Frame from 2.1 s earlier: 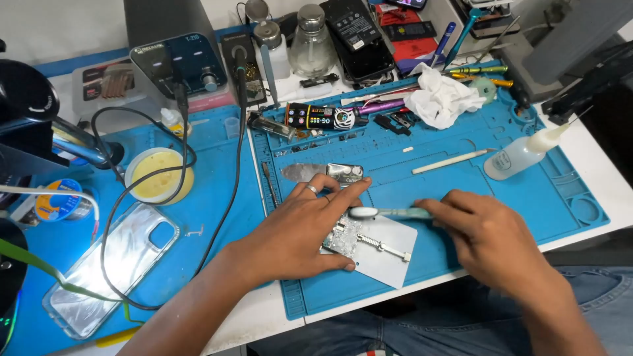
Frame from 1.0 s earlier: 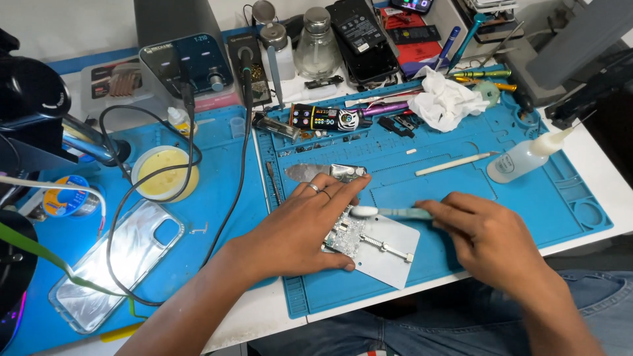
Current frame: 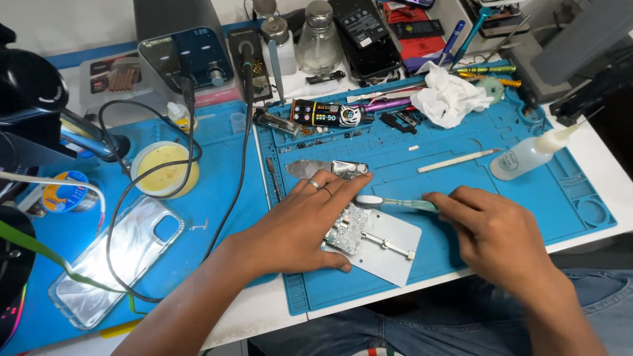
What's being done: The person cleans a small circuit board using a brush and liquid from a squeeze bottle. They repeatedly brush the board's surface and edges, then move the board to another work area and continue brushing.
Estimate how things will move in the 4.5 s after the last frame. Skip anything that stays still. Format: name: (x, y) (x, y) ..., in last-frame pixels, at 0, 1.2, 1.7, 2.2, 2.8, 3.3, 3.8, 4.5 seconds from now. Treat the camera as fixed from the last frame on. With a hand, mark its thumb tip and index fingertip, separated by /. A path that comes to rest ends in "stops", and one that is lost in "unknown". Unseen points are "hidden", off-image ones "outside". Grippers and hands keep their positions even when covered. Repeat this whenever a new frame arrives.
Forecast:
pale green and white toothbrush: (413, 204) (403, 203) (406, 201) (402, 207) (395, 244) (397, 234) (404, 226) (401, 235)
right hand: (457, 216)/(427, 196) (444, 214)/(413, 193) (443, 213)/(415, 192) (437, 218)/(411, 198) (418, 249)/(387, 235) (420, 245)/(395, 226) (426, 243)/(400, 216) (422, 246)/(396, 223)

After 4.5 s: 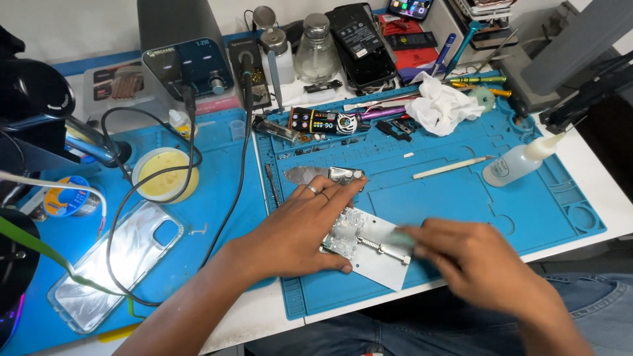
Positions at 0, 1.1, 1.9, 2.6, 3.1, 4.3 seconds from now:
pale green and white toothbrush: (398, 239) (392, 260) (406, 244) (393, 258) (379, 283) (387, 259)
left hand: (351, 275)/(364, 175) (351, 278)/(364, 176) (354, 278)/(372, 183) stops
right hand: (418, 251)/(393, 228) (416, 272)/(389, 253) (434, 257)/(406, 235) (431, 296)/(404, 253) (415, 314)/(387, 282) (415, 301)/(393, 260)

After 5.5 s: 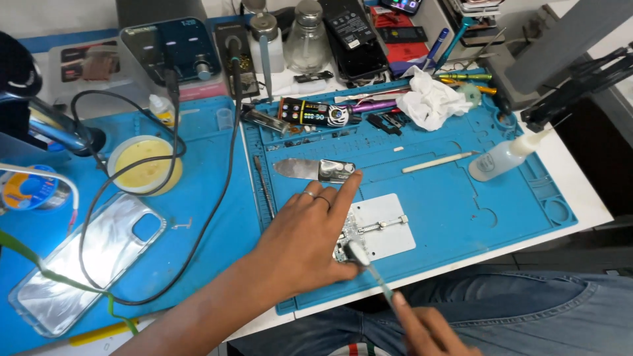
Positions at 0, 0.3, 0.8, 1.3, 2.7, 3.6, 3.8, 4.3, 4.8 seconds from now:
pale green and white toothbrush: (386, 290) (370, 247) (371, 251) (381, 266) hidden (385, 307) (365, 244) (370, 247) (385, 273)
left hand: (358, 276)/(358, 172) (360, 276)/(354, 176) (363, 276)/(354, 175) (348, 280)/(355, 181) (350, 198)/(346, 176) (351, 199)/(347, 178) (352, 197)/(350, 180) (353, 200)/(348, 179) (354, 203)/(349, 178)
right hand: (423, 329)/(395, 291) (386, 300)/(377, 248) (390, 311)/(377, 256) (406, 323)/(387, 272) unknown

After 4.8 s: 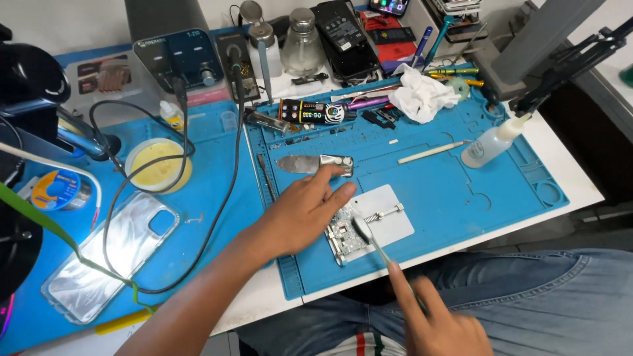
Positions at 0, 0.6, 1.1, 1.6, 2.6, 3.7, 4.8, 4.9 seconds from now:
pale green and white toothbrush: (386, 259) (393, 274) (378, 255) (371, 240) (367, 261) (379, 275) (382, 261) (393, 283)
left hand: (351, 190)/(347, 169) (350, 193)/(348, 172) (351, 190)/(348, 170) (351, 186)/(348, 171) (343, 181)/(349, 171) stops
right hand: (408, 308)/(391, 263) (425, 317)/(396, 280) (413, 304)/(386, 261) (405, 301)/(381, 252) (392, 308)/(373, 263) (412, 319)/(384, 276) (407, 309)/(386, 262) (424, 318)/(396, 277)

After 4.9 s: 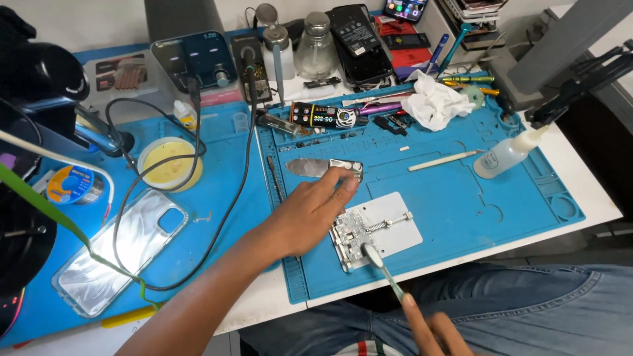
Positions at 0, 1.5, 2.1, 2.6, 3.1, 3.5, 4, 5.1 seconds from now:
pale green and white toothbrush: (398, 290) (377, 243) (391, 270) (389, 289) (387, 293) (386, 297) hidden (377, 235)
left hand: (353, 184)/(359, 178) (357, 187)/(359, 180) (354, 185)/(358, 179) (356, 185)/(359, 178) (354, 185)/(342, 157) (357, 185)/(347, 161) (356, 189)/(350, 165) (355, 186)/(353, 167)
right hand: (429, 327)/(401, 285) (409, 304)/(389, 253) (414, 317)/(394, 274) (400, 325)/(391, 288) unknown

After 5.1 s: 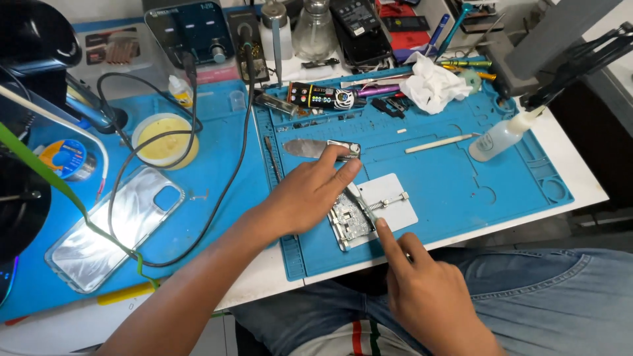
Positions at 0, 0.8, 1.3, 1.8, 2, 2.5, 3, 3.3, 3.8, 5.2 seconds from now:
pale green and white toothbrush: (373, 220) (386, 241) (373, 228) (371, 218) (391, 271) (381, 265) (363, 241) (385, 272) (382, 270) hidden
right hand: (394, 276)/(382, 228) (407, 300)/(393, 246) (397, 287)/(384, 238) (392, 276)/(381, 228) (423, 310)/(399, 267) (404, 305)/(385, 262) (384, 290)/(370, 244) (407, 308)/(389, 272) (414, 299)/(383, 260) unknown

